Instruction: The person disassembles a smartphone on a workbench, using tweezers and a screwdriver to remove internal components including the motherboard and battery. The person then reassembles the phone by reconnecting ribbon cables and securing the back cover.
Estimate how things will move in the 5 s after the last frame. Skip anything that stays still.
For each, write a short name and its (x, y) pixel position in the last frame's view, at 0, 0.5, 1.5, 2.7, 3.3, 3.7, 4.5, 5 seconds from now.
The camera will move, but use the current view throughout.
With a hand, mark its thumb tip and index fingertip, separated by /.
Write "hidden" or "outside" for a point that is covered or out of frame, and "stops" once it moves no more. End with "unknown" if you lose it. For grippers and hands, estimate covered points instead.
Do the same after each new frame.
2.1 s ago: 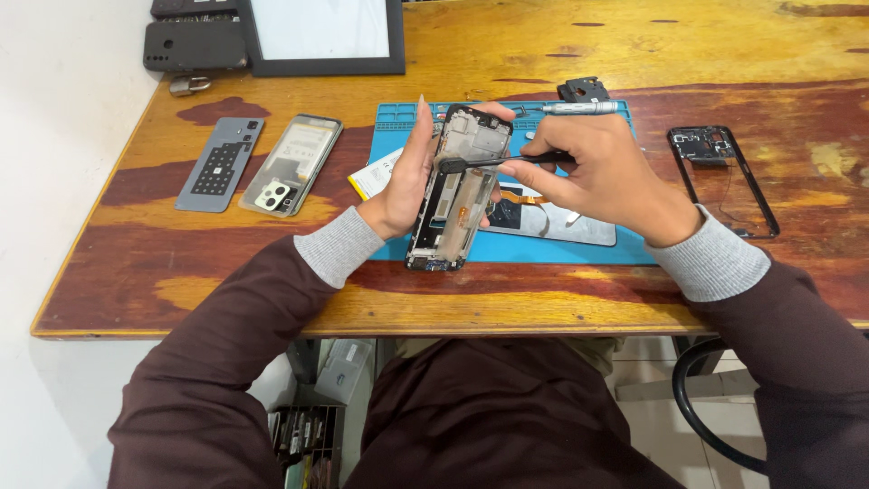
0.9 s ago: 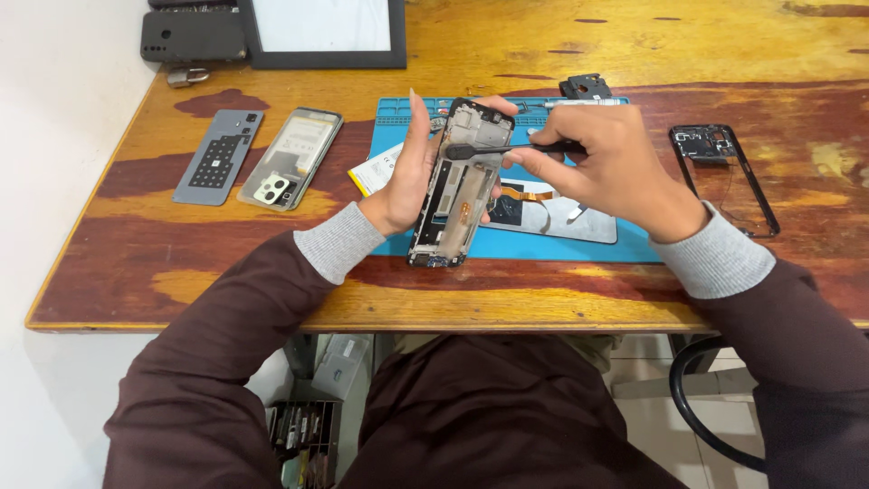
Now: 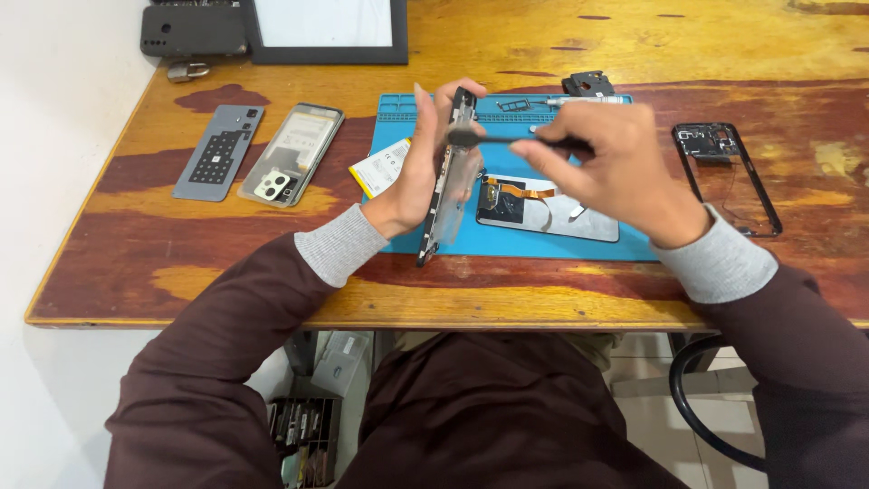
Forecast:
black cleaning brush: (523, 141) (494, 194) (502, 180) (485, 207) (508, 158) (508, 158) (548, 96) (530, 116)
left hand: (412, 96)/(483, 99) (429, 89)/(463, 95) (431, 93)/(471, 96) (433, 90)/(475, 95) (439, 91)/(471, 88) (446, 93)/(467, 88) (433, 80)/(499, 77) (426, 81)/(507, 76)
right hand: (513, 156)/(544, 150) (503, 202)/(534, 186) (500, 188)/(531, 176) (489, 215)/(522, 196) (495, 179)/(529, 166) (495, 178)/(532, 166) (551, 101)/(578, 111) (529, 122)/(555, 122)

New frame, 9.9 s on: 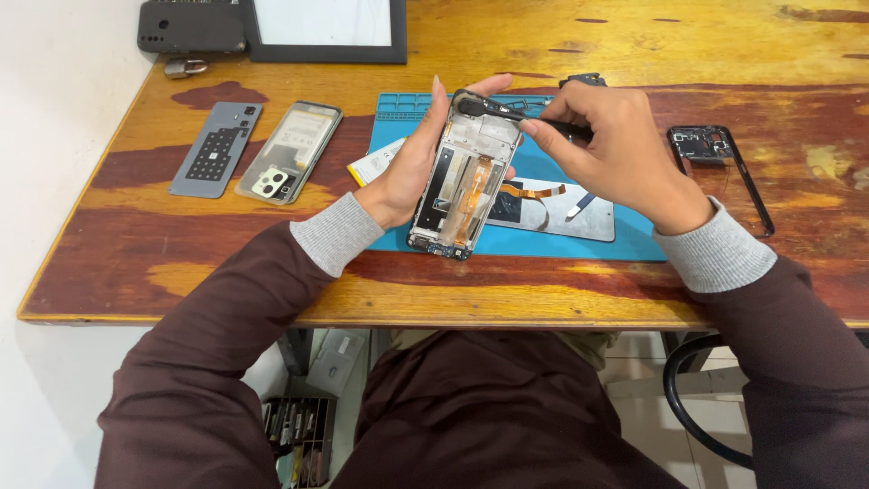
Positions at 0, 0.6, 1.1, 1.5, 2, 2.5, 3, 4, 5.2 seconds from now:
phone midframe with orange ribbon cable: (464, 175) (452, 160) (457, 162) (455, 160) (454, 160) (459, 160) (455, 160) (451, 164) (449, 166)
black cleaning brush: (528, 120) (588, 91) (508, 132) (562, 126) (541, 97) (526, 103) (545, 102) (552, 141) (535, 150)
left hand: (433, 84)/(509, 80) (415, 76)/(486, 63) (413, 71)/(493, 61) (413, 74)/(494, 73) (413, 75)/(495, 70) (418, 77)/(499, 69) (415, 74)/(493, 65) (415, 82)/(486, 88) (412, 78)/(486, 87)
right hand: (527, 129)/(551, 127) (585, 95)/(606, 98) (518, 142)/(526, 138) (571, 136)/(575, 136) (554, 103)/(567, 112) (540, 109)/(554, 114) (562, 108)/(575, 114) (559, 152)/(585, 160) (543, 157)/(567, 155)

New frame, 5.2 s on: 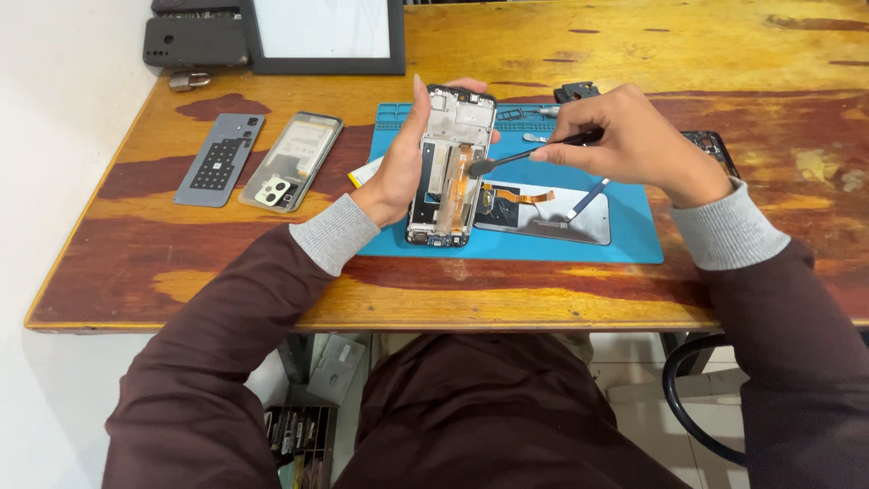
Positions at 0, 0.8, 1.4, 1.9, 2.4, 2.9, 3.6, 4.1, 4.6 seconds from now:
phone midframe with orange ribbon cable: (451, 167) (455, 166) (452, 166) (453, 166) (454, 166) (456, 161) (462, 188) (464, 187) (459, 180)
black cleaning brush: (535, 151) (530, 155) (523, 160) (536, 122) (533, 164) (582, 104) (540, 162) stops
silver metal spudger: (536, 139) (536, 139) (536, 139) (536, 139) (536, 139) (536, 139) (564, 142) (561, 144) (542, 131)
left hand: (414, 83)/(486, 90) (415, 83)/(490, 92) (411, 80)/(487, 88) (409, 79)/(489, 90) (431, 87)/(491, 84) (452, 157)/(489, 85) (456, 167)/(518, 140) (466, 183)/(511, 155) (454, 165)/(504, 140)
right hand: (543, 157)/(566, 156) (533, 165)/(552, 159) (527, 167)/(548, 166) (535, 129)/(561, 131) (533, 172)/(559, 163) (585, 105)/(602, 107) (579, 142)/(578, 136) (569, 144)/(570, 135) (532, 143)/(535, 132)

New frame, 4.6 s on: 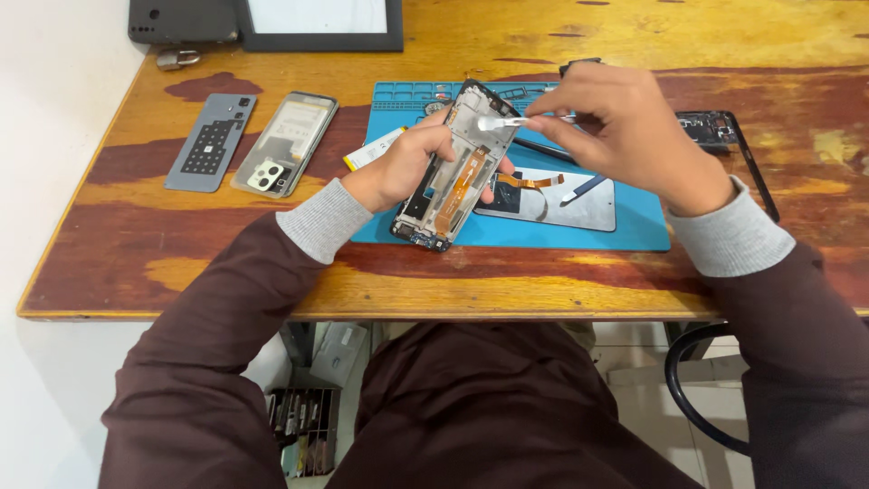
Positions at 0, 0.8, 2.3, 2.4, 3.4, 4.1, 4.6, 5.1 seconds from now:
phone midframe with orange ribbon cable: (456, 166) (449, 173) (450, 172) (450, 169) (467, 175) (473, 176) (468, 174) (442, 177)
silver metal spudger: (536, 121) (530, 135) (527, 134) (530, 132) (527, 170) (532, 135) (587, 71) (562, 124)
left hand: (450, 150)/(503, 123) (447, 153)/(502, 131) (447, 152)/(501, 134) (445, 152)/(499, 136) (466, 165)/(511, 93) (478, 168)/(519, 99) (451, 171)/(532, 111) (442, 154)/(498, 126)
right hand: (532, 126)/(536, 115) (517, 147)/(519, 134) (503, 143)/(515, 135) (506, 143)/(519, 134) (500, 174)/(480, 141) (500, 149)/(503, 149) (565, 84)/(584, 85) (569, 126)/(573, 111)

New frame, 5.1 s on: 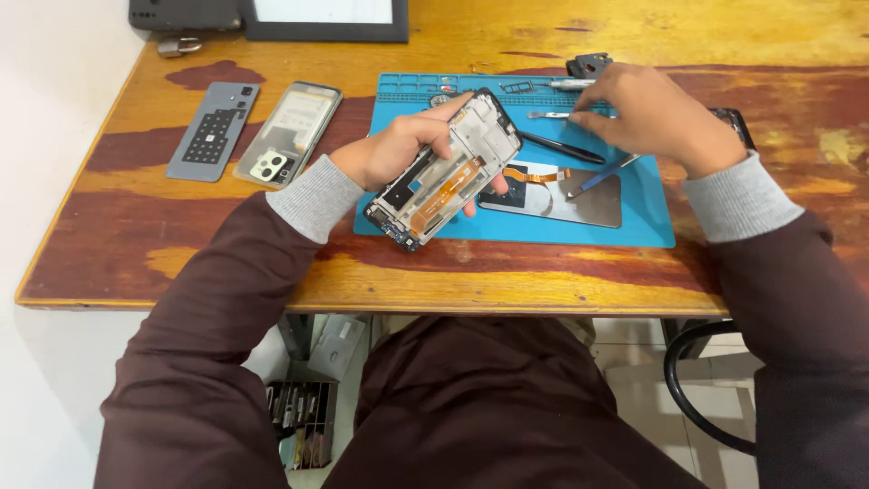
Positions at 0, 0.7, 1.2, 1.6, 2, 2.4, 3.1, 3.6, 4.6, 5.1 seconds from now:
phone midframe with orange ribbon cable: (444, 170) (440, 175) (439, 179) (437, 178) (437, 179) (437, 180) (438, 182) (438, 182) (437, 185) (438, 189)
black cleaning brush: (546, 143) (551, 145) (545, 87) (521, 121) (521, 139) (525, 133) (520, 141) (525, 133) (528, 150) (521, 138)
silver metal spudger: (568, 115) (539, 111) stops
left hand: (445, 146)/(501, 119) (448, 147)/(496, 146) (446, 147)/(495, 145) (445, 146)/(495, 166) (445, 147)/(494, 139) (443, 149)/(494, 138) (446, 154)/(501, 139) (446, 155)/(501, 138) (449, 191)/(501, 152) (439, 178)/(498, 163)
right hand: (573, 120)/(576, 104) (550, 140)/(559, 124) (560, 106)/(561, 103) (534, 127)/(533, 122) (531, 136)/(544, 156) (536, 134)/(549, 144) (530, 142)/(545, 154) (533, 135)/(551, 154) (538, 147)/(572, 163) (531, 140)/(574, 155)

